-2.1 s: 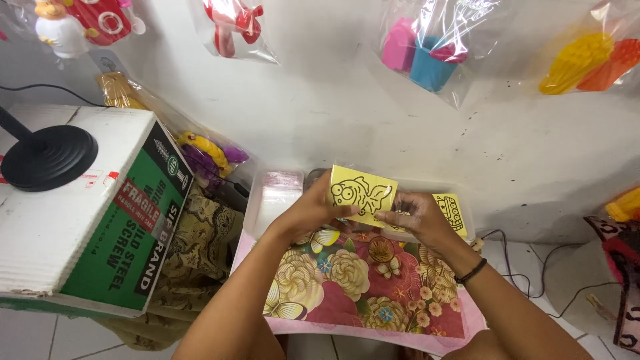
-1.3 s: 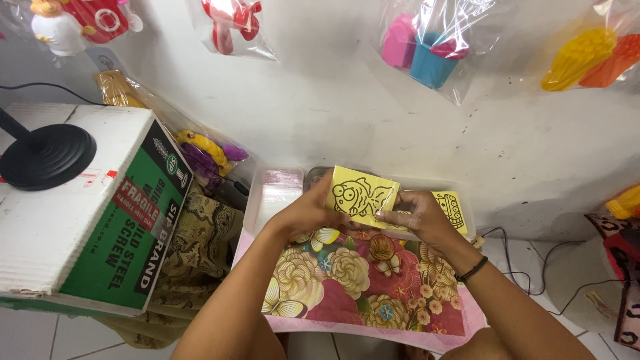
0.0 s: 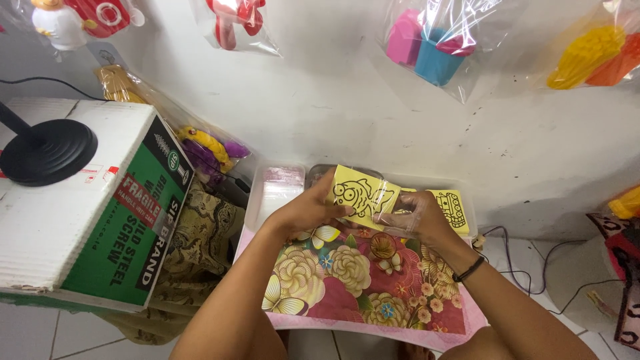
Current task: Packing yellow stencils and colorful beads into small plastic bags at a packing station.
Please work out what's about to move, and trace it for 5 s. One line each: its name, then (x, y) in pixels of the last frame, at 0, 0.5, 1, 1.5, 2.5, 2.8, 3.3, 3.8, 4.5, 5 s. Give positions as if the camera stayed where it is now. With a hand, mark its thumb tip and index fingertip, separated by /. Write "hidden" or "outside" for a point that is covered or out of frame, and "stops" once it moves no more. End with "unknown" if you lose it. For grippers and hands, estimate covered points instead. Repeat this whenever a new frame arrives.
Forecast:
yellow fish stencil card in clear plastic bag: (364, 196) (348, 185) (342, 182) (320, 160) (322, 175) (322, 176) (322, 177) (324, 178) (334, 180) (344, 185)
small packet of colorful beads: hidden hidden hidden hidden hidden hidden (372, 213) (381, 202) (381, 196) (376, 193)
left hand: (350, 210)/(352, 170) (333, 196)/(329, 159) (329, 193)/(329, 163) (314, 175)/(305, 149) (309, 190)/(310, 159) (307, 190)/(310, 159) (306, 191)/(312, 160) (308, 191)/(315, 160) (322, 195)/(323, 164) (330, 198)/(331, 169)
right hand: (378, 224)/(382, 214) (414, 178)/(397, 195) (396, 189)/(390, 199) (388, 210)/(379, 206) (357, 231)/(362, 226) (359, 231)/(365, 225) (373, 224)/(372, 218) (390, 208)/(385, 198) (395, 197)/(392, 192) (386, 196)/(391, 183)

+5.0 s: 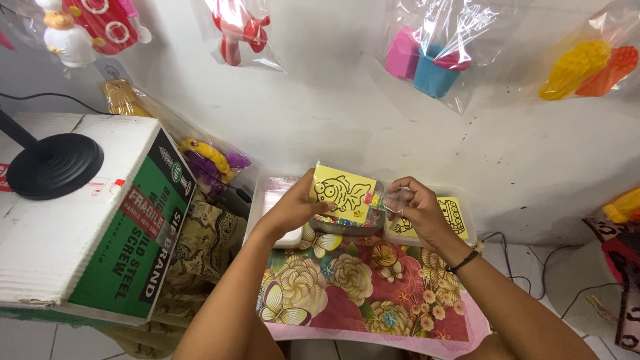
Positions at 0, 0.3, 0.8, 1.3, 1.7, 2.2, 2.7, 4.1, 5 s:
yellow fish stencil card in clear plastic bag: (343, 193) (351, 195) (360, 204) (363, 206) (366, 209) (367, 208) (366, 209) (355, 190) (356, 184)
small packet of colorful beads: (374, 200) (379, 197) (377, 202) (369, 204) (371, 207) (372, 210) (366, 204) (354, 186) (356, 180)
left hand: (329, 206)/(330, 177) (341, 210)/(336, 177) (350, 220)/(351, 186) (353, 219)/(360, 176) (346, 221)/(367, 207) (347, 221)/(365, 205) (348, 222)/(363, 203) (340, 203)/(353, 178) (352, 216)/(352, 178)
right hand: (384, 203)/(388, 190) (385, 200)/(397, 187) (376, 207)/(381, 194) (369, 210)/(381, 212) (367, 213)/(380, 213) (377, 210)/(381, 210) (380, 207)/(384, 212) (417, 179)/(393, 192) (381, 208)/(376, 181)

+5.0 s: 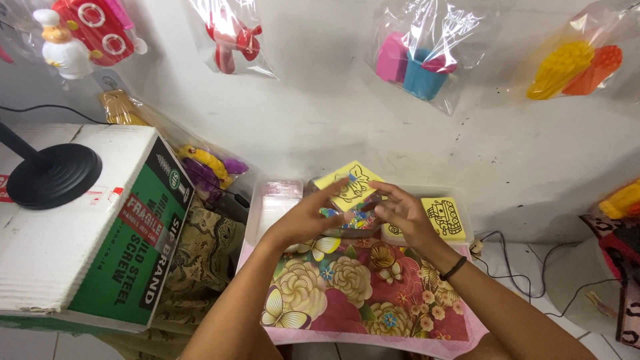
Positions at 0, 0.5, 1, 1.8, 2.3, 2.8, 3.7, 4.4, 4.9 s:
yellow fish stencil card in clear plastic bag: (351, 186) (368, 204) (353, 226) (354, 226) (355, 228) (355, 228) (358, 223) (361, 212) (357, 216)
small packet of colorful beads: (351, 182) (365, 214) (352, 238) (353, 236) (353, 236) (351, 236) (354, 230) (358, 217) (355, 221)
left hand: (347, 218)/(347, 181) (335, 204)/(327, 173) (332, 201)/(332, 194) (334, 204)/(335, 199) (333, 208)/(335, 206) (336, 212)/(337, 210) (333, 206)/(334, 207) (337, 205)/(338, 197) (335, 206)/(338, 196)
right hand: (377, 209)/(371, 183) (392, 200)/(395, 189) (377, 216)/(378, 189) (376, 217)/(378, 174) (379, 210)/(382, 173) (381, 208)/(380, 175) (384, 204)/(384, 182) (384, 203)/(383, 191) (381, 205)/(378, 197)

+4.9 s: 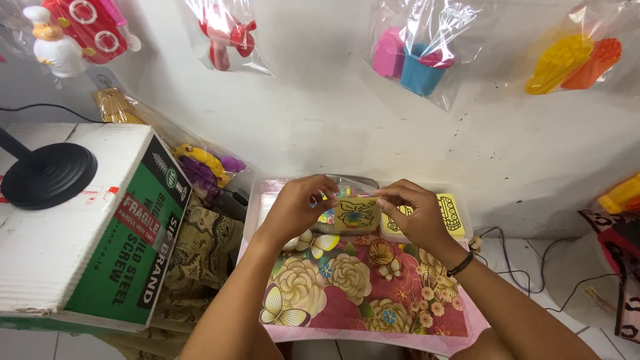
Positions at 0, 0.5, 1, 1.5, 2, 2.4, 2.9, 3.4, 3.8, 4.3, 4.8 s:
yellow fish stencil card in clear plastic bag: (355, 213) (354, 214) (354, 216) (354, 225) (360, 232) (368, 229) (358, 241) (360, 249) (362, 247) (363, 253) (355, 245)
small packet of colorful beads: (353, 218) (351, 218) (352, 219) (351, 230) (358, 241) (366, 239) (356, 250) (358, 254) (359, 252) (360, 261) (351, 253)
left hand: (333, 203)/(336, 193) (333, 202)/(337, 196) (331, 203)/(332, 201) (333, 207)/(330, 206) (334, 212)/(326, 216) (329, 202)/(327, 199) (342, 223)/(342, 223) (349, 229)/(349, 229) (345, 225)/(346, 224) (345, 220)/(344, 222) (338, 215)/(338, 218)
right hand: (380, 201)/(376, 193) (379, 204)/(375, 196) (379, 207)/(376, 201) (380, 208)/(377, 209) (383, 206)/(381, 210) (389, 202)/(388, 211) (377, 211)/(371, 205) (362, 228)/(363, 228) (366, 225)/(367, 225) (366, 225)/(368, 226) (373, 223)/(369, 221)

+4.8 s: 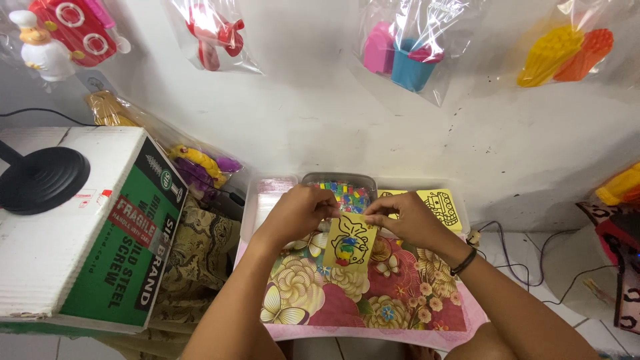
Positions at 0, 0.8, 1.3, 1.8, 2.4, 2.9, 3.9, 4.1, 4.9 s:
yellow fish stencil card in clear plastic bag: (350, 241) (354, 231) (353, 230) (354, 236) (359, 238) (361, 248) (329, 235) (341, 243) (379, 196)
small packet of colorful beads: (346, 250) (349, 237) hidden hidden hidden hidden hidden hidden hidden
left hand: (332, 212)/(333, 215) (323, 204)/(332, 203) (346, 223)/(336, 232) (332, 219)/(333, 229) (342, 218)/(346, 217) (343, 225)/(351, 225) (309, 213)/(315, 210) (325, 220)/(330, 217) (374, 233)/(376, 207)
right hand: (368, 219)/(364, 217) (376, 214)/(364, 191) (362, 214)/(350, 197) (361, 212)/(361, 200) (365, 212)/(365, 217) (361, 223)/(364, 225) (396, 195)/(387, 207) (380, 215)/(371, 221) (381, 223)/(372, 208)

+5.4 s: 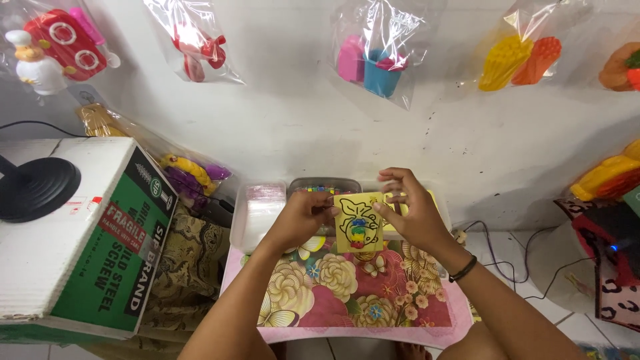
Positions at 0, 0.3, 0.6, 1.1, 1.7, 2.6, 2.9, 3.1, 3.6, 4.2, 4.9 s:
yellow fish stencil card in clear plastic bag: (358, 222) (354, 218) (355, 217) (355, 215) (355, 215) (388, 203) (419, 200) (440, 206) (491, 214) (543, 281) outside
small packet of colorful beads: (357, 233) (353, 229) (355, 228) (355, 226) (355, 226) (388, 214) (420, 211) (443, 218) (489, 225) (544, 293) outside
left hand: (333, 213)/(339, 213) (330, 211)/(335, 210) (331, 212)/(331, 213) (331, 206)/(330, 208) (331, 208)/(330, 209) (320, 221)/(322, 214) (316, 227)/(322, 224) (317, 230)/(323, 225) (313, 233)/(316, 228) (309, 241)/(313, 235) (298, 253)/(298, 246)
right hand: (375, 207)/(382, 173) (377, 210)/(376, 173) (379, 209)/(375, 178) (381, 214)/(372, 183) (380, 211)/(374, 181) (408, 201)/(407, 169) (439, 194)/(442, 158) (462, 199)/(470, 162) (515, 213)/(532, 186) (570, 288)/(584, 286) outside

